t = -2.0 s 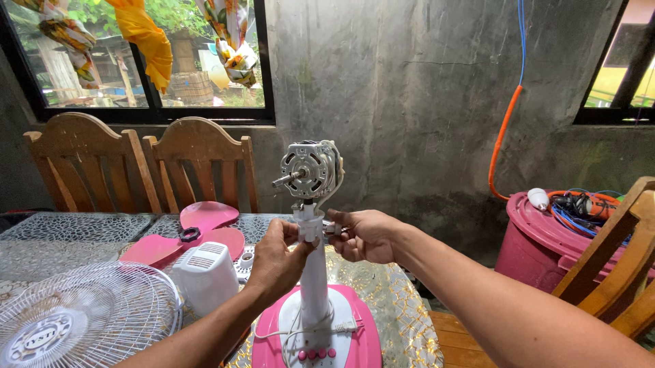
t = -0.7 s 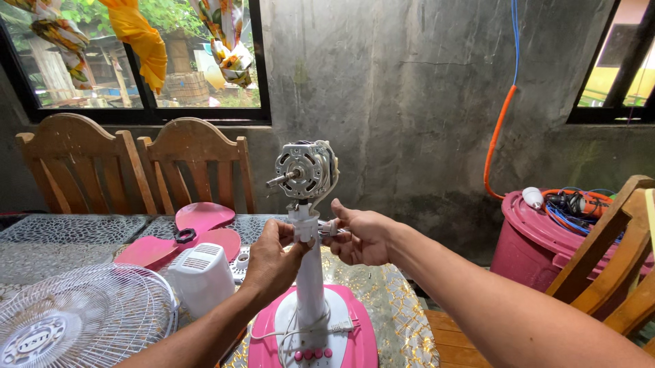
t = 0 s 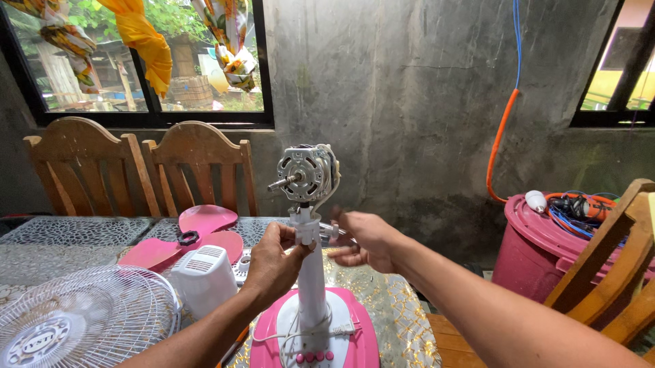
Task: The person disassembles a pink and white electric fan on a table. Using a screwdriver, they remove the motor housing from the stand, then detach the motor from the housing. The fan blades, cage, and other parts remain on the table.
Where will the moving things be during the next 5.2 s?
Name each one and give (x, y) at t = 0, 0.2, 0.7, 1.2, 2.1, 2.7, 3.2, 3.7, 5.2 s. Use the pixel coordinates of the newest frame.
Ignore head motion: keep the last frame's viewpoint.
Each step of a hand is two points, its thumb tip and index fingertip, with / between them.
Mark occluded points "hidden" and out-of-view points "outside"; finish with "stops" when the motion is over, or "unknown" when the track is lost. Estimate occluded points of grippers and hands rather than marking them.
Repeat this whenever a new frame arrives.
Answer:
left hand: (312, 242)/(296, 239) (313, 242)/(296, 236) (311, 243)/(295, 240) (311, 243)/(295, 239) (318, 222)/(317, 217) (323, 209)/(319, 204) (324, 199)/(325, 199) (325, 202)/(327, 200) (325, 201)/(328, 206)
right hand: (340, 214)/(336, 233) (326, 212)/(324, 237) (334, 226)/(334, 213) (331, 226)/(331, 235) (335, 236)/(332, 232) (324, 234)/(326, 247) (327, 235)/(322, 236) (326, 235)/(327, 240) (318, 230)/(319, 228)

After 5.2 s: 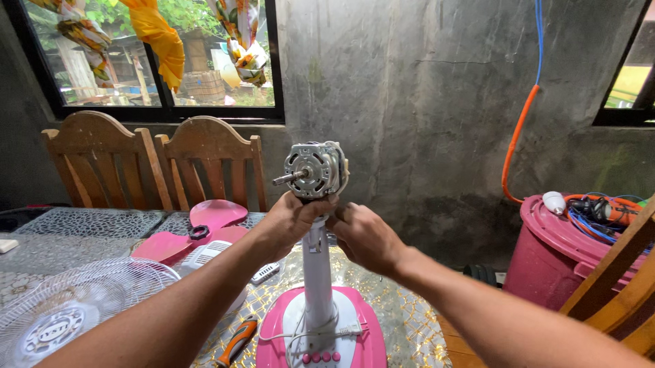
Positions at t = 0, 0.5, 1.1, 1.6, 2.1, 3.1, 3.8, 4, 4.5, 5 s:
right hand: (327, 232)/(328, 229) (341, 229)/(331, 232) (332, 239)/(341, 226) (341, 247)/(345, 242) (349, 218)/(340, 245) (357, 210)/(343, 241) (338, 241)/(338, 232) (359, 207)/(351, 231) (340, 245)/(337, 239) (353, 211)/(340, 247)

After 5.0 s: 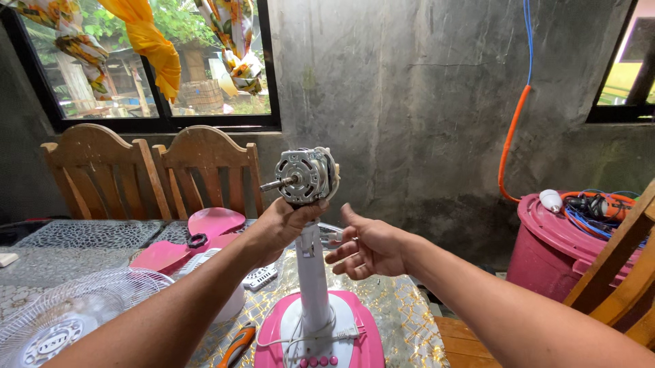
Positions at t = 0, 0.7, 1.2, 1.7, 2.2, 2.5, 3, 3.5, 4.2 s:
right hand: (346, 211)/(335, 247) (330, 236)/(329, 219) (337, 224)/(335, 239) (340, 227)/(338, 237) (335, 244)/(337, 233) (361, 203)/(347, 238) (343, 224)/(342, 241) (338, 228)/(341, 237) (348, 215)/(344, 231)

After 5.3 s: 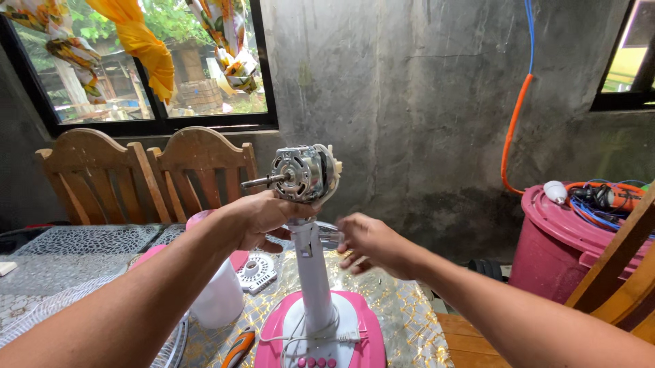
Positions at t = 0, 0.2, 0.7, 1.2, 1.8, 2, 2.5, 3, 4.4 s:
silver fan motor with white neck bracket: (302, 175) (302, 175) (295, 174) (296, 168) (304, 166) (308, 162) (310, 166) (308, 162) (302, 164)
metal pivot bolt with white knob: (335, 237) (334, 237) (387, 202) (364, 210) (355, 219) (347, 216) (325, 218) (317, 234) (264, 329)
left hand: (319, 207)/(316, 211) (317, 207)/(315, 209) (307, 207)/(307, 209) (308, 198)/(310, 204) (304, 218)/(299, 214) (303, 218)/(299, 206) (300, 218)/(293, 206) (298, 221)/(291, 204) (263, 249)/(249, 230)
right hand: (342, 222)/(338, 233) (341, 215)/(337, 242) (395, 196)/(403, 199) (368, 203)/(375, 205) (343, 222)/(347, 225) (336, 221)/(340, 224) (316, 226)/(314, 226) (311, 245)/(310, 235) (261, 337)/(266, 327)

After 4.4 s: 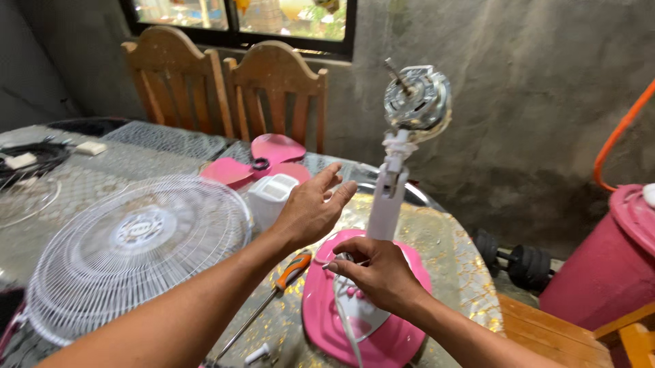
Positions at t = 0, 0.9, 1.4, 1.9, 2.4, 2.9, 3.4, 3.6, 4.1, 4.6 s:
silver fan motor with white neck bracket: (417, 100) (417, 100) (417, 100) (417, 100) (428, 107) (426, 103) (422, 108) (416, 107) (427, 105) (418, 100)
metal pivot bolt with white knob: (336, 262) (271, 336) (287, 332) hidden hidden hidden hidden hidden hidden hidden
left hand: (354, 184)/(335, 162) (294, 253)/(285, 235) (306, 252)/(296, 234) (346, 179)/(336, 168) (421, 118)/(414, 152) (437, 135)/(424, 160) (426, 155)/(419, 157) (422, 156)/(414, 151) (425, 153)/(423, 144) (415, 148)/(417, 137)
right hand: (334, 268)/(336, 260) (287, 351)/(274, 344) (284, 344)/(283, 321) (343, 248)/(350, 227) (423, 176)/(425, 154) (429, 176)/(425, 152) (377, 213)/(393, 197) (377, 212)/(388, 189) (378, 201)/(394, 192) (418, 175)/(429, 155)

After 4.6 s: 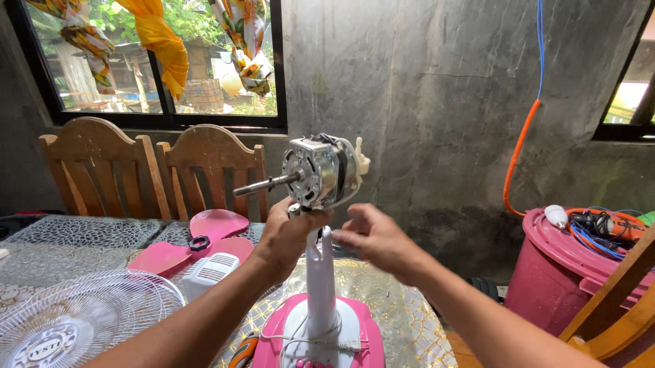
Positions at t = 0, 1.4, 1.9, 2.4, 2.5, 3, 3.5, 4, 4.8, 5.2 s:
silver fan motor with white neck bracket: (320, 172) (353, 298) (346, 308) (329, 303) (325, 305) (312, 331) (306, 336) (302, 342) stops
left hand: (325, 214)/(328, 202) (329, 302)/(331, 230) (307, 306)/(271, 233) (276, 269)/(308, 279) (277, 260)/(312, 271) (271, 265)/(309, 275) (267, 266)/(303, 275) (268, 270)/(302, 280) (268, 269)/(300, 283) (268, 266)/(306, 290)
right hand: (336, 235)/(347, 213) (386, 243)/(346, 267) (370, 272)/(356, 259) (353, 267)/(343, 257) (339, 266)/(330, 256) (388, 266)/(355, 284) outside/(359, 363) outside/(355, 363) outside outside

